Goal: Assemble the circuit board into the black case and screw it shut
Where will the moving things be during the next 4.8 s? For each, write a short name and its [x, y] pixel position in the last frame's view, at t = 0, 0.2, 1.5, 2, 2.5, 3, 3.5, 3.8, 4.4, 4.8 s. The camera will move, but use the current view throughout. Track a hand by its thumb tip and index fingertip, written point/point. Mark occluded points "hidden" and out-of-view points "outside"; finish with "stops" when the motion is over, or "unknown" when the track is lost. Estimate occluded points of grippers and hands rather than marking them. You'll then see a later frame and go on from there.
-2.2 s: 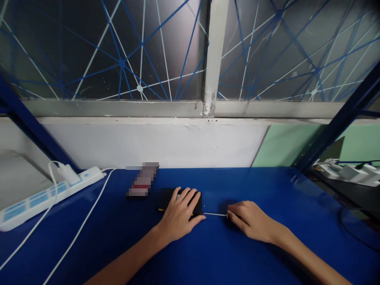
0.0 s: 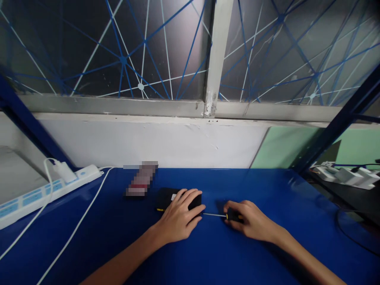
left hand: [198, 215]/[207, 208] [199, 216]/[206, 208] [200, 217]/[206, 208] [198, 218]/[204, 208] [198, 217]/[205, 208] [197, 212]/[204, 199] stops
right hand: [229, 222]/[227, 216] [227, 217]/[227, 219] [228, 222]/[232, 219] [225, 219]/[232, 221] [226, 222]/[231, 220] [226, 217]/[227, 215] [223, 219]/[228, 222] [223, 219]/[227, 222] [222, 217]/[226, 216] [224, 216]/[229, 215]

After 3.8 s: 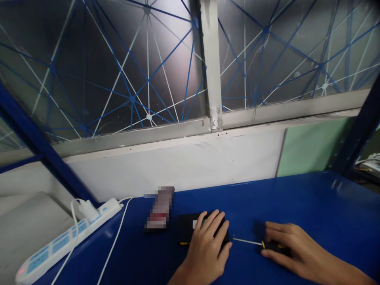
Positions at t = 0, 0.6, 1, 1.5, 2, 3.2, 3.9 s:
black rectangular case with white label: [204, 230] [203, 229] [203, 227] [203, 227] [202, 228] [212, 226] [220, 223]
black and yellow screwdriver: [265, 245] [265, 241] [265, 240] [266, 237] [269, 230] [272, 224] [275, 217]
left hand: [231, 242]/[233, 223] [228, 240]/[232, 222] [226, 238]/[233, 221] [228, 236]/[234, 231] [231, 226]/[235, 227] [206, 241]/[210, 219] [216, 237]/[217, 216]
right hand: [264, 250]/[270, 253] [262, 247]/[267, 245] [265, 245]/[270, 244] [266, 242]/[267, 241] [269, 234]/[270, 235] [272, 227]/[276, 231] [274, 220]/[279, 225]

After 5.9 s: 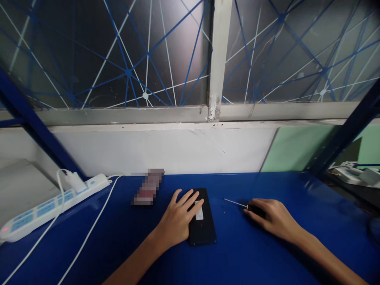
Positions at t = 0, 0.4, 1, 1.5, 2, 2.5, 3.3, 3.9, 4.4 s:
black rectangular case with white label: [201, 216] [198, 211] [198, 210] [198, 211] [195, 212] [193, 219] [191, 215] stops
black and yellow screwdriver: [249, 207] [248, 207] [249, 223] [249, 222] [246, 223] [242, 221] [242, 217] [239, 206] [240, 210]
left hand: [183, 217]/[205, 202] [184, 209]/[193, 197] [196, 210]/[199, 193] [196, 209]/[199, 193] [192, 204]/[194, 192] [197, 212]/[196, 205] [216, 248]/[212, 208] [218, 238]/[217, 205] [220, 241]/[217, 205]
right hand: [247, 209]/[252, 214] [246, 211]/[252, 217] [247, 226]/[257, 235] [247, 225]/[253, 234] [241, 226]/[253, 237] [239, 220]/[245, 231] [236, 221]/[243, 222] [236, 203]/[240, 209] [236, 213]/[240, 208]

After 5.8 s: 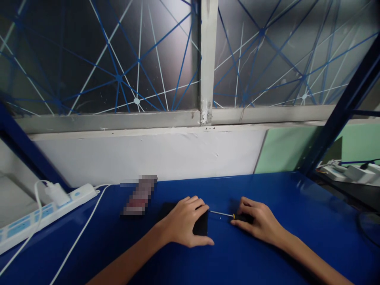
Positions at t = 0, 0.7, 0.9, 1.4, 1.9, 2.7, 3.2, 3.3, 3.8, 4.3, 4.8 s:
black and yellow screwdriver: [236, 217] [236, 215] [236, 216] [235, 216] [236, 217] [238, 215] [240, 212] [241, 210] [243, 218] [236, 226] [235, 227]
left hand: [217, 251]/[212, 211] [215, 250]/[211, 211] [216, 250]/[212, 211] [216, 251]/[212, 210] [216, 251]/[212, 210] [215, 254]/[216, 218] [215, 254]/[217, 217] [214, 253]/[217, 217] [214, 247]/[212, 207] [215, 238]/[209, 203] [214, 235]/[209, 203]
right hand: [234, 220]/[240, 219] [235, 216]/[236, 220] [235, 220]/[241, 221] [235, 222]/[236, 219] [235, 219]/[239, 220] [236, 216]/[242, 220] [239, 214]/[243, 217] [240, 212]/[245, 215] [239, 217]/[249, 224] [234, 225]/[242, 231] [234, 225]/[240, 232]

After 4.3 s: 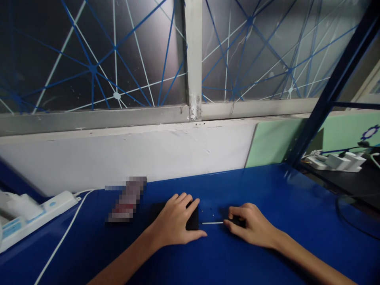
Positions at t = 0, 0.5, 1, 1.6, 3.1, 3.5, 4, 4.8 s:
left hand: [207, 238]/[201, 202] [207, 235]/[201, 202] [206, 234]/[200, 202] [207, 233]/[200, 202] [207, 232]/[200, 201] [208, 232]/[199, 201] [207, 228]/[201, 202] [207, 227]/[201, 202]
right hand: [226, 222]/[234, 228] [226, 223]/[232, 229] [229, 223]/[233, 227] [226, 221]/[236, 231] [229, 230]/[228, 221] [230, 231]/[233, 229] [230, 231]/[234, 227] [233, 229]/[233, 226]

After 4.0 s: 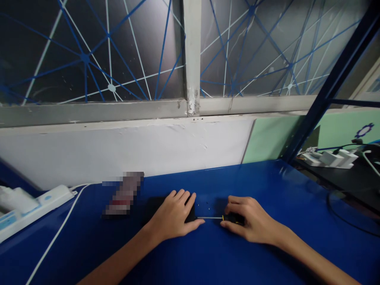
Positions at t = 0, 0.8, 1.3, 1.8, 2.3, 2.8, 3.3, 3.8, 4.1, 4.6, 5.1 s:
left hand: [202, 221]/[197, 196] [202, 221]/[197, 197] [203, 220]/[197, 197] [202, 220]/[197, 196] [202, 220]/[197, 197] [202, 220]/[196, 196] [201, 220]/[197, 196] [201, 219]/[197, 196] [202, 221]/[197, 196] [202, 221]/[198, 196] [197, 223]/[200, 215]
right hand: [224, 224]/[228, 220] [227, 222]/[228, 219] [227, 222]/[225, 216] [227, 222]/[229, 218] [226, 220]/[223, 216] [225, 222]/[228, 222] [224, 221]/[226, 219] [224, 223]/[229, 221] [224, 222]/[227, 219] [225, 222]/[229, 219] [233, 219]/[231, 217]

